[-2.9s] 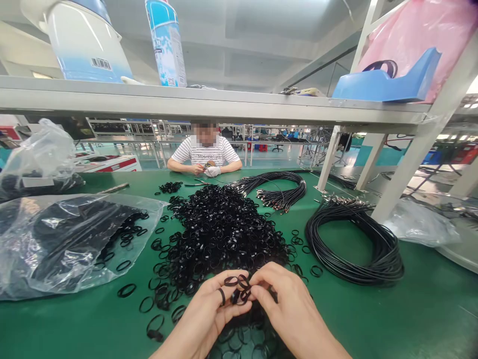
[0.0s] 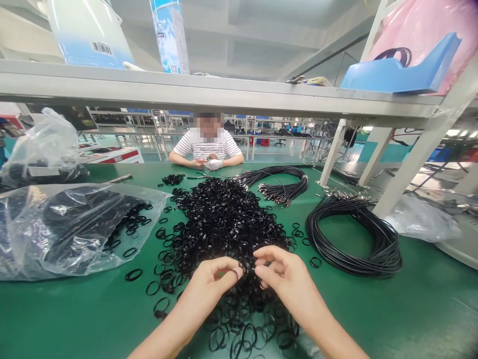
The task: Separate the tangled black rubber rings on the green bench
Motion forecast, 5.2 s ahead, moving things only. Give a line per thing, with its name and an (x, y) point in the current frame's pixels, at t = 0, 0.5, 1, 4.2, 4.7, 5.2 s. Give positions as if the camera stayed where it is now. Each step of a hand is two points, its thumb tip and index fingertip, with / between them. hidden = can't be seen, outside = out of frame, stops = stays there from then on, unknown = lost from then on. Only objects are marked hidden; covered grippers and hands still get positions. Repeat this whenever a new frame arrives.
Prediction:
small tangle of black rubber rings: (247, 267) (247, 273) (250, 278) hidden hidden hidden
small tangle of black rubber rings: hidden hidden hidden hidden (189, 273) (223, 298)
left hand: (243, 270)/(246, 278) (242, 276)/(242, 282) (250, 285)/(251, 283) (189, 260)/(200, 255) (193, 268)/(192, 277) (222, 288)/(222, 297)
right hand: (260, 270)/(253, 258) (255, 273)/(251, 273) (264, 280)/(255, 279) unknown

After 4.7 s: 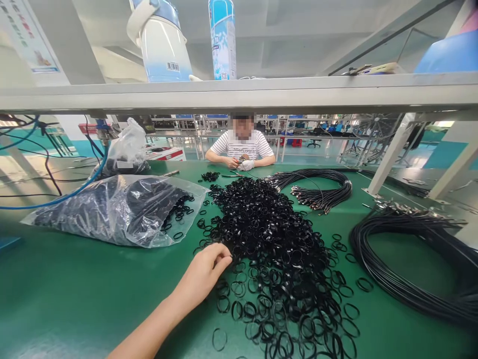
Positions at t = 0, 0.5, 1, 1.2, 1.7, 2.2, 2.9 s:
small tangle of black rubber rings: (228, 261) (260, 293) (264, 296) (267, 296) hidden hidden hidden
small tangle of black rubber rings: hidden hidden hidden hidden (224, 296) (257, 305) (264, 301)
left hand: (231, 257)/(230, 265) (261, 283)/(260, 291) (256, 289)/(251, 289) (254, 294)/(260, 294) (217, 282)/(228, 288) (263, 309)/(258, 310) (265, 302)/(268, 305)

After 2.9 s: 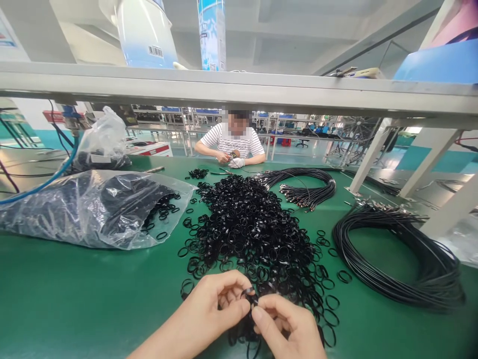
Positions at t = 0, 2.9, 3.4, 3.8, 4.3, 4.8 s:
handful of black rubber rings: hidden (155, 194) (146, 208) (149, 267) (121, 354) (130, 317)
left hand: (251, 302)/(254, 305) (162, 195)/(160, 191) (150, 190)/(152, 189) (173, 237)/(173, 241) (161, 330)/(168, 323) (163, 287)/(180, 273)

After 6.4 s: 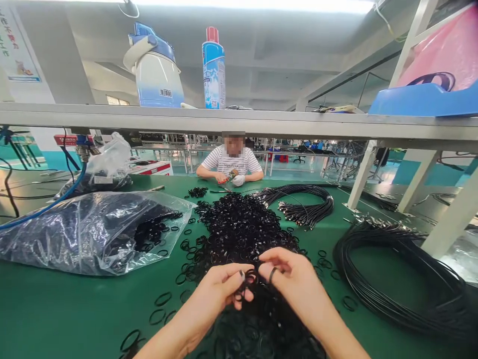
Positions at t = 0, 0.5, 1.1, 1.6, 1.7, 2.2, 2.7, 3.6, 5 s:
small tangle of black rubber rings: (249, 278) (253, 282) (252, 276) (255, 281) (259, 281) hidden hidden hidden hidden
small tangle of black rubber rings: hidden hidden hidden hidden hidden hidden hidden (206, 333) (244, 284)
left hand: (251, 274)/(259, 271) (249, 282)/(254, 279) (246, 276)/(245, 286) (249, 297)/(256, 280) (236, 322)/(256, 293) outside (232, 337)/outside (199, 330)/(197, 339) (242, 283)/(244, 277)
right hand: (266, 268)/(260, 264) (266, 276)/(259, 274) (268, 261)/(271, 266) (270, 279)/(260, 274) (276, 285)/(261, 279) (285, 291)/(276, 309) (290, 301)/(281, 310) (232, 337)/(223, 324) (258, 284)/(250, 283)

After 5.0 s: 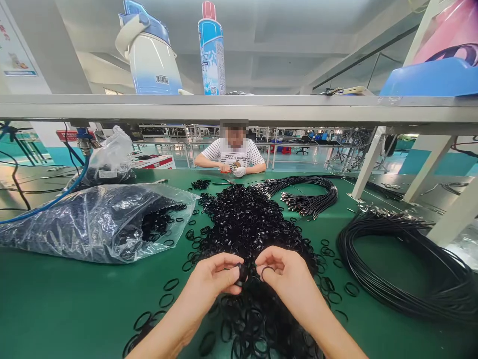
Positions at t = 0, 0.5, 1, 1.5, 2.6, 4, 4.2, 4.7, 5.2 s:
left hand: (246, 271)/(247, 265) (243, 267)/(243, 265) (233, 253)/(237, 257) (240, 263)/(238, 276) (247, 266)/(252, 271) (244, 269)/(249, 265) (243, 271)/(246, 257) (239, 266)/(241, 269) (232, 260)/(235, 258)
right hand: (261, 272)/(254, 270) (250, 274)/(249, 270) (256, 264)/(258, 263) (254, 264)/(257, 263) (250, 274)/(249, 271) (247, 276)/(249, 269) (248, 277)/(251, 270) (248, 271)/(251, 266) (255, 276)/(254, 268)

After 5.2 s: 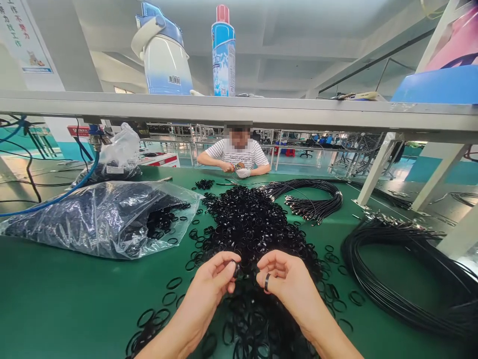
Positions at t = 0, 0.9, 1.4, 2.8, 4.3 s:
small tangle of black rubber rings: (247, 271) (257, 280) (257, 280) (246, 281) (240, 282)
left hand: (237, 261)/(239, 259) (257, 282)/(255, 283) (252, 278)/(250, 285) (250, 276)/(248, 264) (256, 279)/(251, 285)
right hand: (260, 278)/(258, 270) (262, 276)/(251, 272) (265, 276)/(259, 277) (256, 282)/(250, 277) (257, 285)/(252, 278)

